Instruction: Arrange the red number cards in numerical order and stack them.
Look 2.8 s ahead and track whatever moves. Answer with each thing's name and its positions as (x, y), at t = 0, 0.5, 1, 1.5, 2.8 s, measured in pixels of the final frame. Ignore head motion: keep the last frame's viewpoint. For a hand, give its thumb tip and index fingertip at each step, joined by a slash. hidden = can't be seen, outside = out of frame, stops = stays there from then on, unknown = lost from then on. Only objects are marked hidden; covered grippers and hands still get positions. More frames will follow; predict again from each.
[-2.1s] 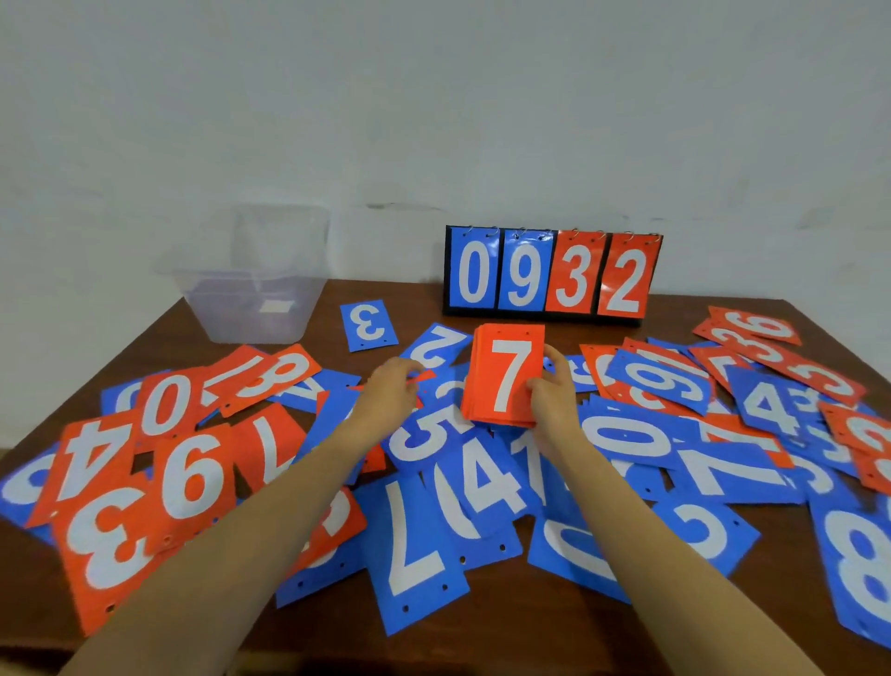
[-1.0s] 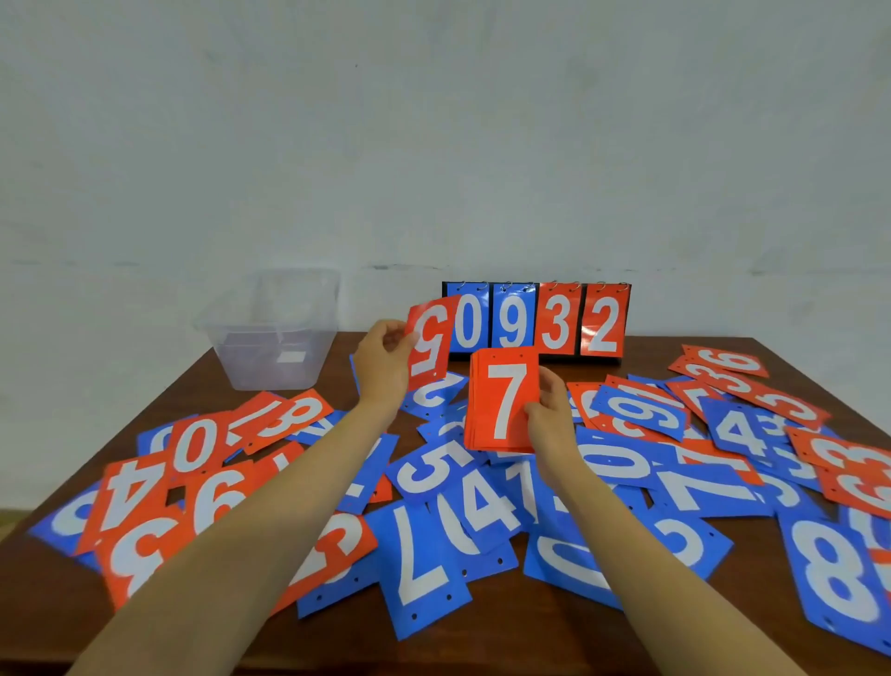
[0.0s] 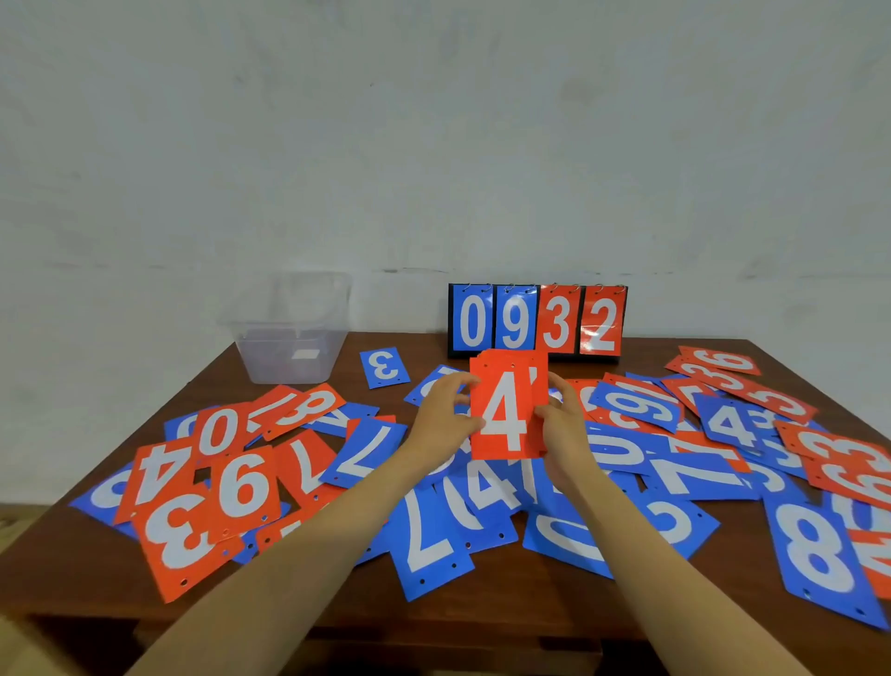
stack of red number cards: (512, 401) (464, 404) (456, 406) (470, 411) (478, 408)
red card with 5 and 4: (501, 408) (463, 404) hidden hidden hidden
red number 9 card: hidden hidden (390, 432) (399, 427) (412, 337)
blue number 7 card: (365, 452) (365, 452) (380, 451) (396, 451) (384, 442)
left hand: (484, 416)/(479, 378) (447, 407)/(429, 382) (412, 440)/(422, 424) (403, 439)/(396, 409) (406, 338)/(413, 337)
right hand: (539, 403)/(543, 376) (479, 408)/(491, 373) (478, 411)/(487, 381) (490, 415)/(500, 386) (498, 416)/(510, 385)

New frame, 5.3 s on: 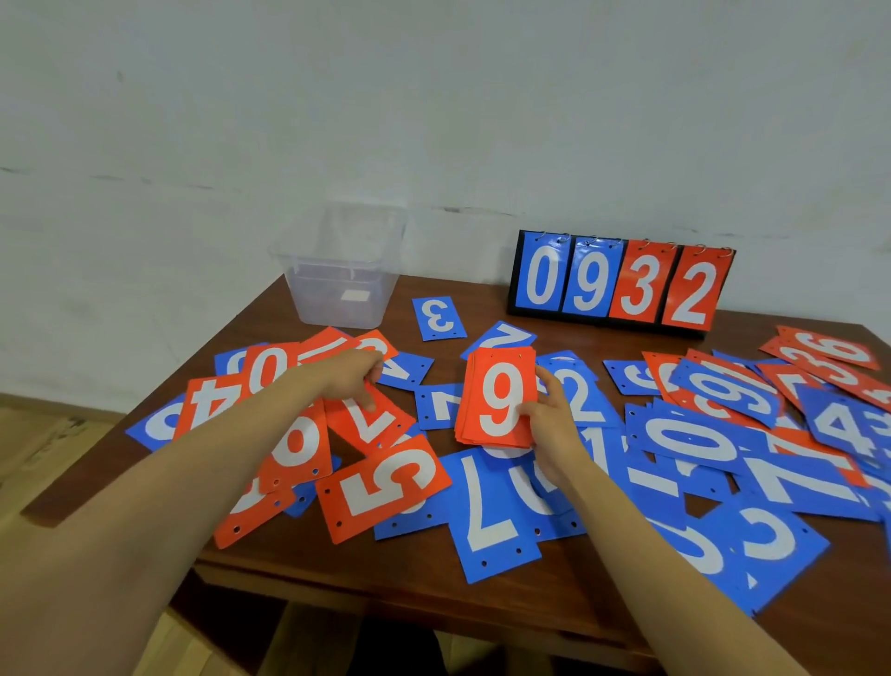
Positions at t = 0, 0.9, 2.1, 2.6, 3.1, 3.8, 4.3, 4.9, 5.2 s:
stack of red number cards: (498, 397) (566, 388) (508, 401) (564, 399) (555, 401) (439, 366) (442, 360) (470, 367) (485, 371)
red number 7 card: (369, 418) (545, 388) (509, 399) (563, 397) hidden hidden hidden hidden hidden
red card with 5 and 4: (383, 486) (383, 486) (402, 451) (511, 366) (542, 407) (437, 365) (440, 357) (468, 365) (484, 370)
red card with 1 and 7: (322, 347) (322, 347) (322, 347) (322, 347) (322, 347) (322, 347) (330, 340) (353, 355) (397, 335)
left hand: (371, 408)/(375, 384) (527, 372)/(516, 373) (409, 422)/(403, 419) (471, 342)/(476, 331) (511, 399)/(514, 377) (398, 364)/(388, 347) (347, 349)/(345, 337) (372, 373)/(389, 330) (388, 329)/(387, 314)
right hand: (518, 408)/(533, 370) (594, 389)/(601, 352) (532, 406)/(552, 368) (588, 408)/(610, 370) (580, 406)/(595, 369) (455, 366)/(469, 325) (461, 361)/(474, 326) (491, 368)/(505, 335) (508, 375)/(522, 339)

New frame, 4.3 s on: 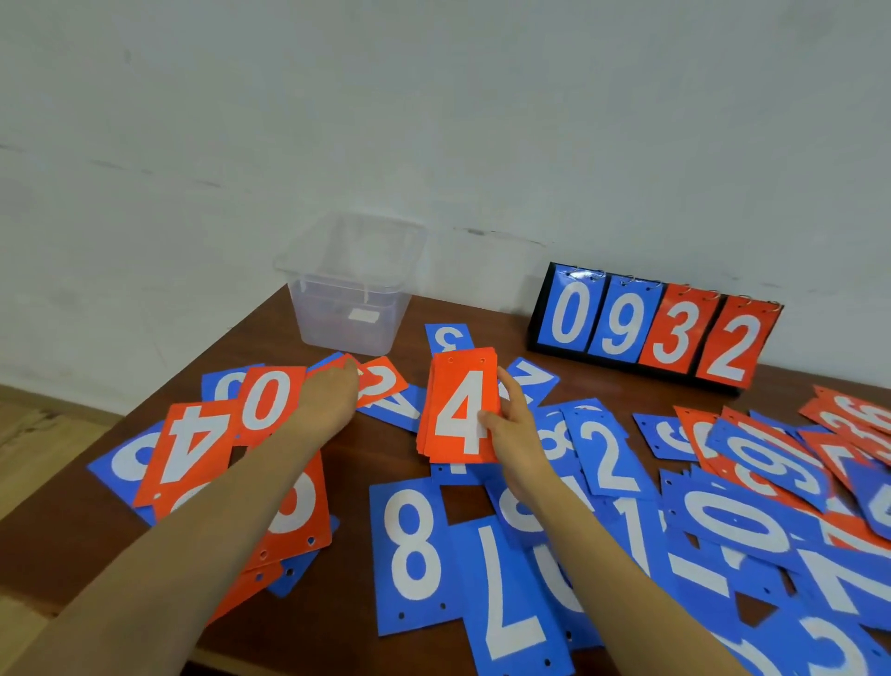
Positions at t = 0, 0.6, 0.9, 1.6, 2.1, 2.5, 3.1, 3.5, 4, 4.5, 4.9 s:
stack of red number cards: (461, 406) (493, 417) (512, 426) (603, 460) (587, 454) (500, 421) (485, 427) (519, 441) (615, 467) (568, 462) (455, 442)
red card with 5 and 4: (461, 406) (495, 420) (517, 432) hidden hidden hidden hidden hidden hidden hidden hidden
red card with 1 and 7: (334, 369) (361, 391) (416, 379) (625, 449) (597, 452) (505, 424) (489, 428) (525, 445) hidden hidden hidden
red number 8 card: (376, 381) (376, 381) (376, 381) (376, 381) (376, 381) (365, 401) (384, 390) (490, 368) (611, 472) (577, 478) (461, 451)
left hand: (353, 381)/(351, 366) (380, 413)/(402, 363) (405, 370)/(405, 351) (568, 417)/(573, 418) (562, 459)/(564, 426) (423, 406)/(411, 369) (370, 407)/(364, 406) (451, 362)/(453, 354) (583, 461)/(588, 410) (559, 475)/(537, 419) (380, 421)/(363, 394)
right hand: (483, 409)/(498, 369) (518, 423)/(534, 384) (539, 434)/(555, 393) (634, 470)/(654, 422) (621, 449)/(631, 412) (525, 429)/(544, 385) (512, 429)/(536, 389) (556, 443)/(562, 401) (651, 475)/(658, 427) (587, 465)/(613, 417) (488, 450)/(496, 400)

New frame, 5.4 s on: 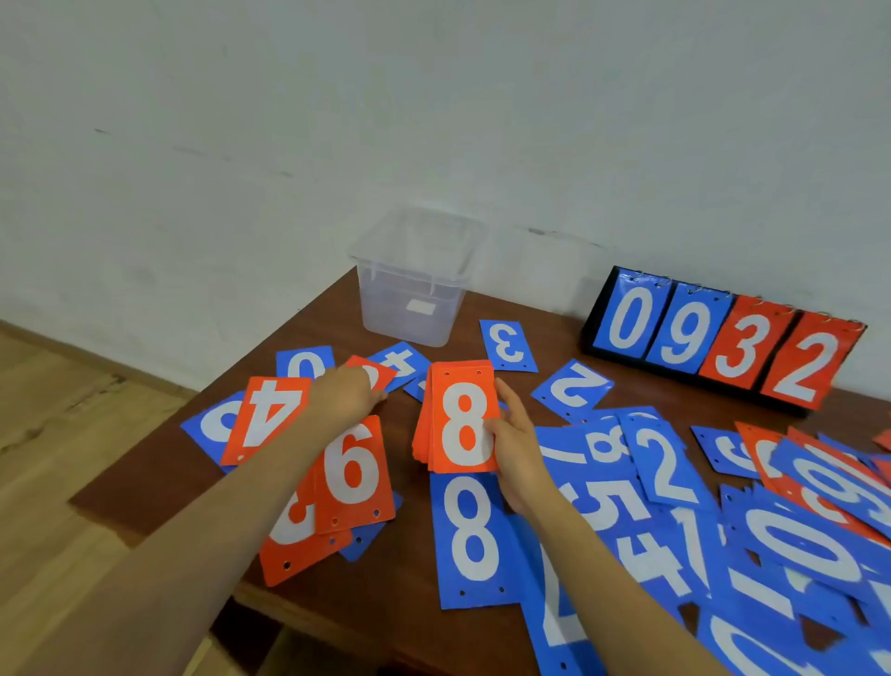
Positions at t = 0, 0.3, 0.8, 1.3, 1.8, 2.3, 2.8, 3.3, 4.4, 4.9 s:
stack of red number cards: (458, 415) (469, 425) (530, 427) (632, 467) (615, 461) (525, 458) (488, 445) (525, 451) (616, 453) (531, 445)
red number 8 card: (462, 417) (473, 426) (547, 438) hidden hidden hidden hidden hidden hidden hidden
red number 0 card: (362, 379) (364, 378) (519, 348) (652, 442) (617, 467) (530, 463) (493, 450) (531, 457) hidden hidden
red card with 9 and 0: (352, 471) (352, 471) (352, 471) (352, 471) (352, 471) (361, 492) (381, 466) (449, 401) (635, 464) (542, 456)
red number 3 card: (295, 525) (295, 525) (295, 525) (295, 525) (295, 525) (295, 525) (295, 525) (295, 525) (295, 525) (339, 534)
left hand: (385, 390)/(356, 386) (372, 374)/(367, 382) (475, 344)/(486, 328) (593, 417)/(610, 404) (594, 476)/(604, 433) (394, 463)/(392, 409) (392, 454)/(387, 399) (435, 348)/(443, 336) (605, 512)/(617, 486) (359, 501)/(371, 428)
right hand: (484, 418)/(492, 382) (497, 424)/(504, 392) (567, 436)/(575, 394) (677, 463)/(683, 423) (632, 468)/(659, 421) (552, 465)/(561, 419) (512, 446)/(522, 410) (551, 457)/(559, 418) (650, 452)/(661, 417) (569, 443)/(577, 415)

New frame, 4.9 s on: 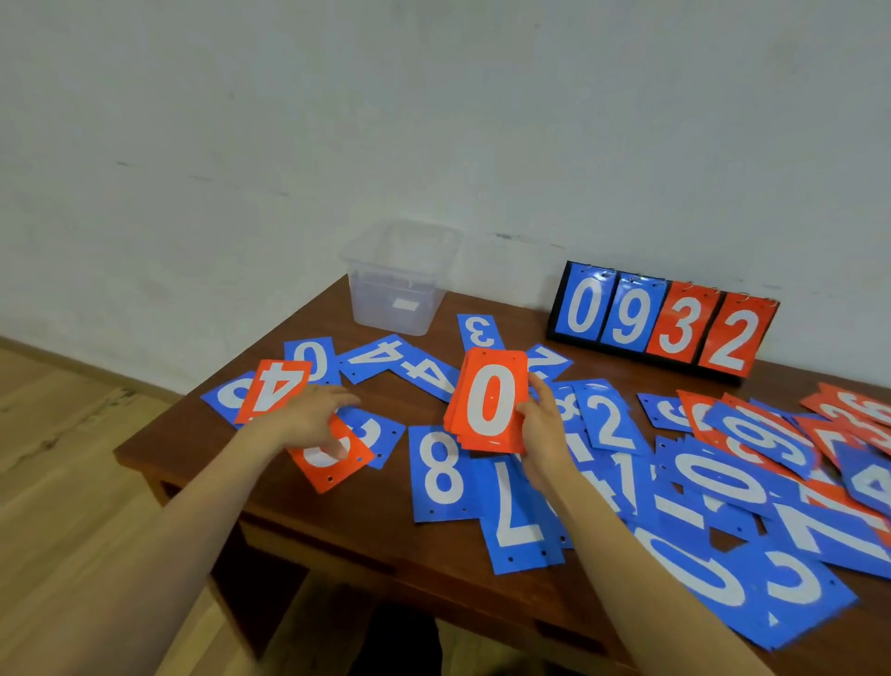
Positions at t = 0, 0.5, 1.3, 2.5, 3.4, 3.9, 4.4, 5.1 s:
stack of red number cards: (489, 400) (464, 404) (476, 410) (494, 410) (406, 397) (416, 401) (503, 406) (644, 430)
red card with 9 and 0: (491, 400) (463, 401) (477, 409) hidden hidden hidden hidden hidden
red number 3 card: (329, 452) (339, 442) (354, 442) (499, 413) (394, 387) (402, 391) (507, 409) hidden
red card with 4 and 3: (274, 389) (274, 389) (274, 389) (274, 389) (279, 388) (287, 373) (463, 343) (625, 421)
left hand: (348, 451)/(358, 396) (347, 459)/(353, 429) (382, 450)/(363, 411) (467, 375)/(465, 372) (308, 409)/(250, 371) (308, 399)/(277, 354) (434, 349)/(429, 308) (589, 390)/(615, 381)
right hand: (518, 395)/(526, 375) (493, 399)/(498, 379) (503, 404)/(508, 384) (523, 404)/(527, 380) (423, 395)/(434, 369) (433, 398)/(444, 373) (528, 410)/(533, 379) (664, 430)/(673, 402)

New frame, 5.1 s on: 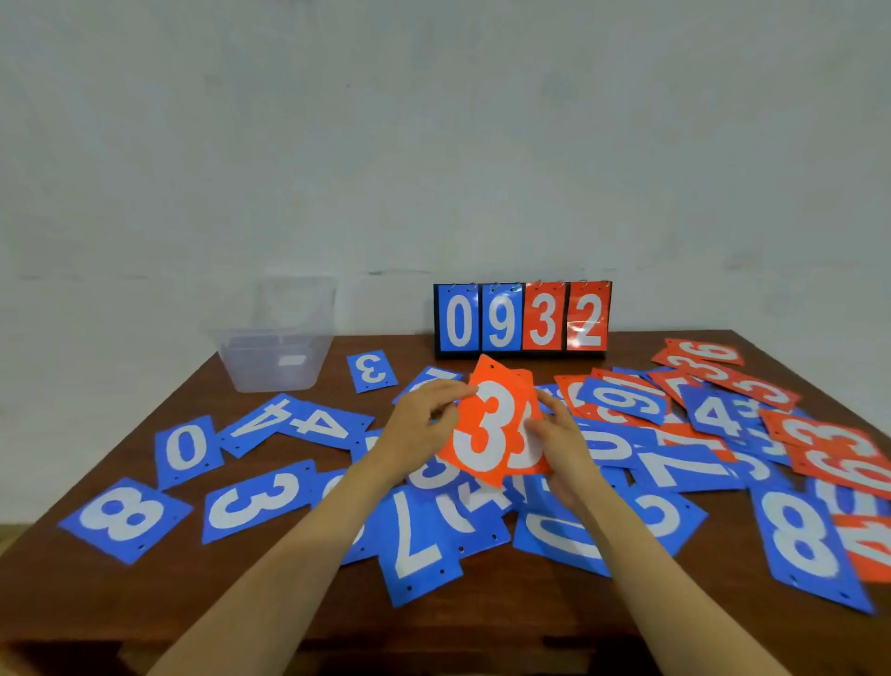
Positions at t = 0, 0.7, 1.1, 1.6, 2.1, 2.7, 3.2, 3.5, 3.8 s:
stack of red number cards: (512, 424) (524, 424) (547, 412) (531, 400) (542, 400) (540, 406) (552, 415) (567, 425) (605, 437)
red card with 4 and 3: (483, 422) (528, 422) (553, 407) (538, 394) (550, 392) (549, 400) (561, 416) hidden hidden
red card with 1 and 0: hidden hidden (632, 381) (632, 381) (617, 382) (616, 391) (641, 377) (621, 419) (613, 438)
blue number 9 card: (622, 399) (622, 399) (613, 398) (586, 425) hidden hidden hidden hidden hidden
left hand: (451, 401)/(473, 387) (524, 428)/(488, 403) (543, 408)/(525, 400) (527, 398)/(506, 396) (540, 395)/(520, 392) (537, 404)/(515, 394) (545, 413)/(522, 396) (566, 413)/(560, 403) (593, 437)/(577, 420)
right hand: (526, 419)/(530, 391) (544, 418)/(555, 389) (605, 399)/(607, 389) (569, 429)/(569, 417) (609, 392)/(626, 374) (614, 417)/(600, 390) (662, 363)/(649, 357) (626, 395)/(629, 383) (613, 415)/(626, 386)

